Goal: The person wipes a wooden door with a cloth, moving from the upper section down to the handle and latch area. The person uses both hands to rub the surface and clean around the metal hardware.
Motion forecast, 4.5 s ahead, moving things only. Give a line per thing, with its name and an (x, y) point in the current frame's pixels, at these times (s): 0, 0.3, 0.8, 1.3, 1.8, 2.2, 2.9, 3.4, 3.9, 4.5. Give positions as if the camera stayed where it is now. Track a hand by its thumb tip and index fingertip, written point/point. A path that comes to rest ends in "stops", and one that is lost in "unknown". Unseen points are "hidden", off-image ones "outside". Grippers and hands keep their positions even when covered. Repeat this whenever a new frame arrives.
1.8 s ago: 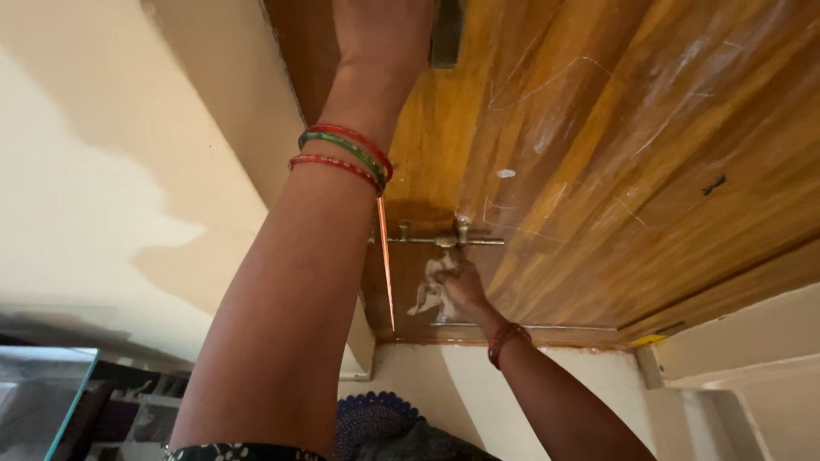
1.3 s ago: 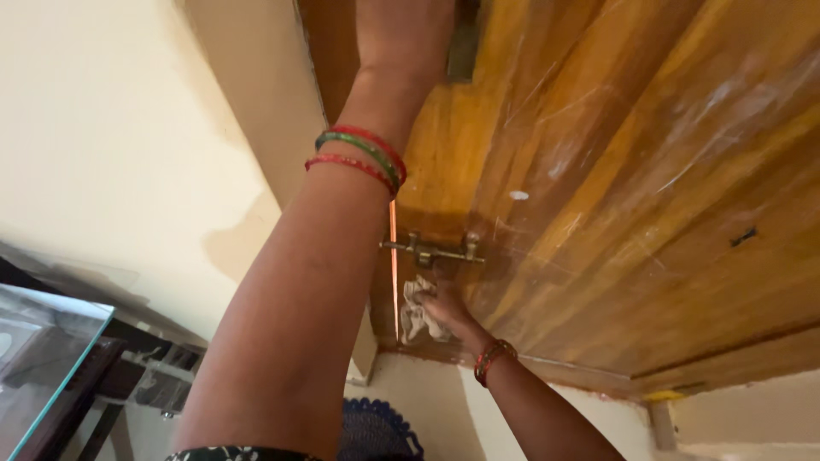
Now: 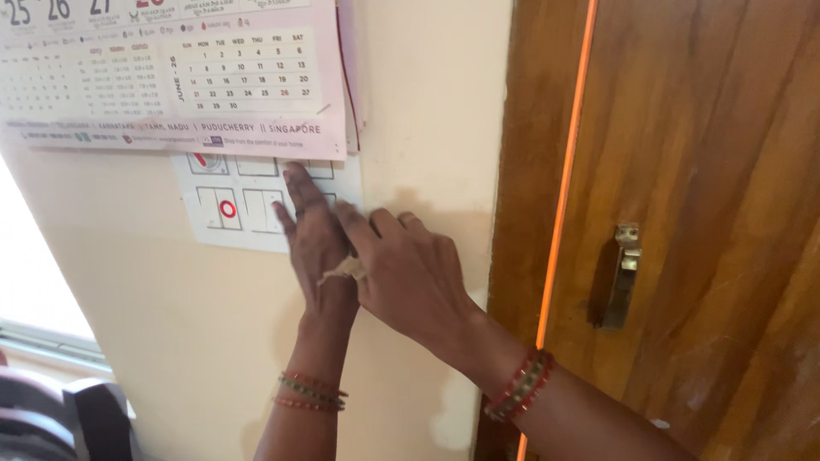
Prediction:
small beige cloth rag: (348, 269) (335, 235) (584, 147) (677, 79) outside outside outside (759, 52) outside outside
left hand: (349, 201)/(290, 164) (361, 218)/(319, 170) (553, 235)/(536, 168) (665, 159)/(649, 105) (721, 25)/outside (728, 1)/outside (725, 4)/outside outside (732, 0)/outside outside
right hand: (353, 266)/(346, 204) (352, 233)/(333, 176) (566, 124)/(587, 105) (661, 115)/(676, 72) outside (761, 10)/outside outside (731, 87)/(739, 53) outside outside

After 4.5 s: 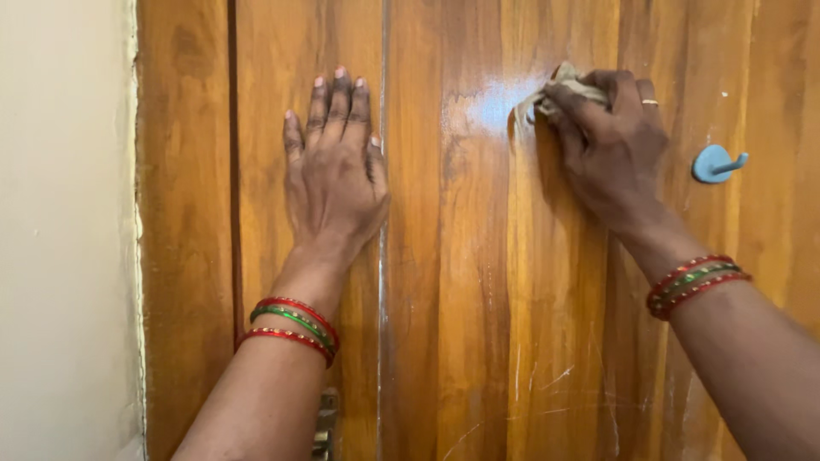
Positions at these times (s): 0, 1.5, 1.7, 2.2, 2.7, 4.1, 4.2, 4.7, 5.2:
small beige cloth rag: (561, 93) (160, 92) outside (361, 133) (559, 35) outside outside (756, 81) outside
left hand: (366, 141)/(357, 79) (267, 188)/(183, 128) (278, 182)/(196, 116) (341, 193)/(283, 129) (396, 214)/(332, 135) (694, 173)/(704, 98) (698, 180)/(718, 102) (709, 163)/(711, 103) (695, 177)/(680, 127)
right hand: (536, 111)/(541, 95) (187, 89)/(146, 65) (275, 13)/outside (366, 144)/(349, 119) (566, 68)/(556, 23) outside outside (784, 85)/(775, 72) outside

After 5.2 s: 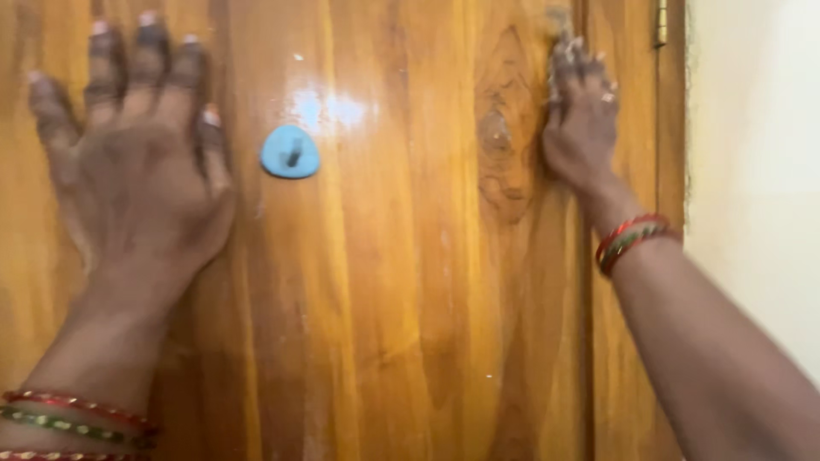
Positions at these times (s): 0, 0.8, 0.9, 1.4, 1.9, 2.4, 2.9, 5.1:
small beige cloth rag: (560, 49) (587, 48) (626, 47) (661, 145) (676, 190) (624, 217) (669, 270) (418, 260)
left hand: (201, 111)/(176, 35) (557, 229)/(542, 162) (569, 227)/(556, 163) (587, 232)/(589, 178) (589, 236)/(589, 183) (591, 247)/(589, 196) (441, 303)/(453, 259) (338, 322)/(337, 264)
right hand: (560, 95)/(561, 47) (605, 76)/(604, 36) (627, 72)/(623, 34) (656, 162)/(654, 138) (678, 208)/(679, 170) (619, 270)/(612, 232) (642, 283)/(657, 258) (402, 248)/(417, 255)

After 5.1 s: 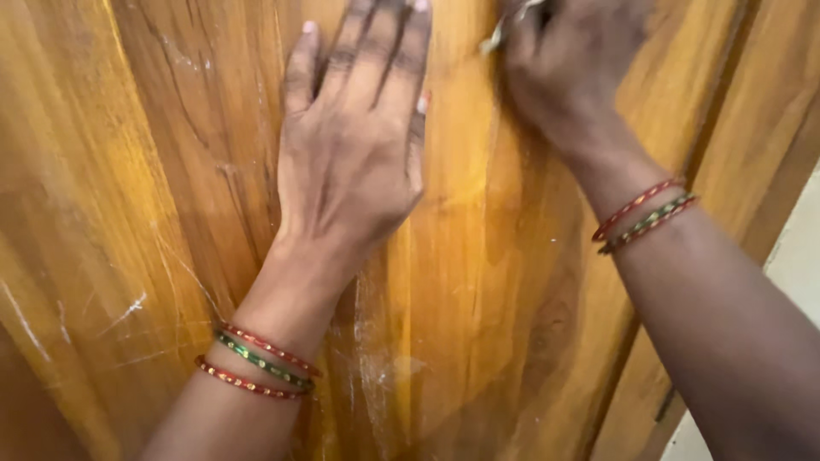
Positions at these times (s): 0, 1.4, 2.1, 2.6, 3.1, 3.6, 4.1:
small beige cloth rag: (515, 19) hidden (655, 58) (454, 83) (458, 85) outside outside
left hand: (404, 92)/(407, 6) (176, 94)/outside (236, 98)/(218, 1) (323, 116)/(313, 19) (154, 181)/(141, 65) outside outside

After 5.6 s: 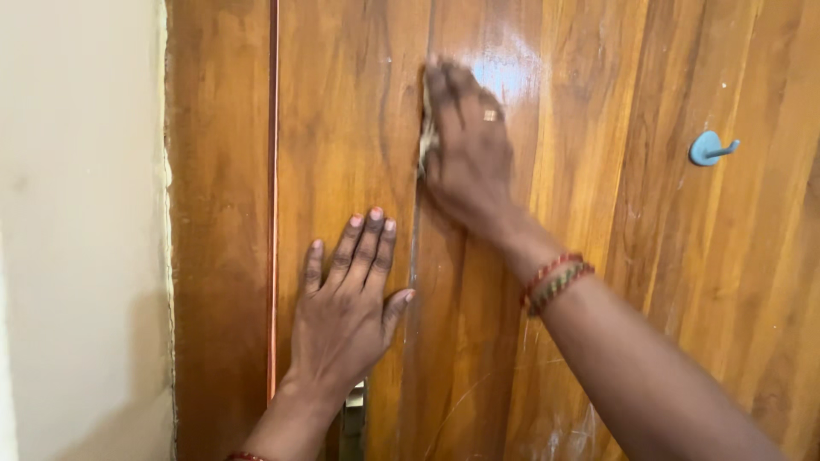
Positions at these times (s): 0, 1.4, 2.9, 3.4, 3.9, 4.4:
small beige cloth rag: (429, 122) (274, 98) (270, 387) (260, 324) outside outside
left hand: (409, 289)/(386, 223) (310, 439)/(263, 353) outside/(242, 417) outside outside outside
right hand: (448, 138)/(442, 65) (281, 127)/(241, 70) (294, 386)/(254, 376) (280, 359)/(255, 328) outside outside

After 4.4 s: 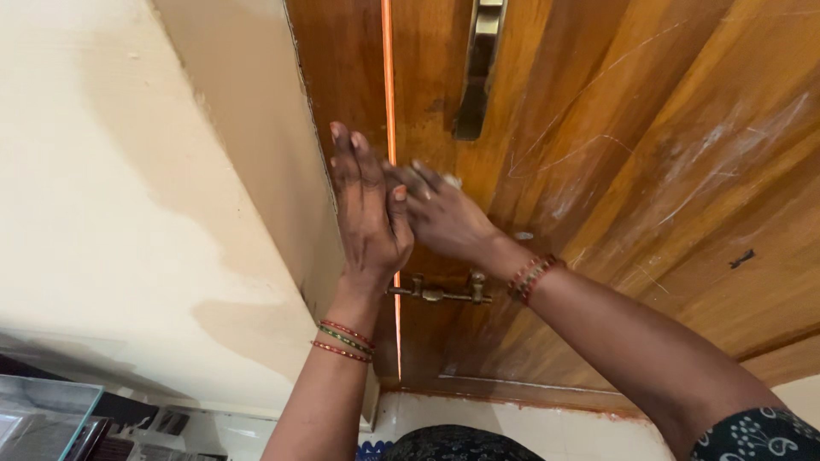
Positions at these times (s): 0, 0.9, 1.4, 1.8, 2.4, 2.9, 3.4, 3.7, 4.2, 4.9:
small beige cloth rag: (446, 183) (538, 62) (513, 155) outside (579, 149) outside (720, 164) outside outside outside
left hand: (395, 182)/(357, 135) (481, 193)/(476, 144) (490, 206)/(488, 160) (494, 211)/(495, 166) (543, 167)/(550, 119) (607, 116)/(612, 58) outside (755, 116)/(778, 58) outside outside
right hand: (411, 221)/(387, 186) (539, 86)/(532, 32) (517, 190)/(503, 156) outside (579, 163)/(553, 149) outside (709, 184)/(697, 165) outside (789, 181)/outside outside

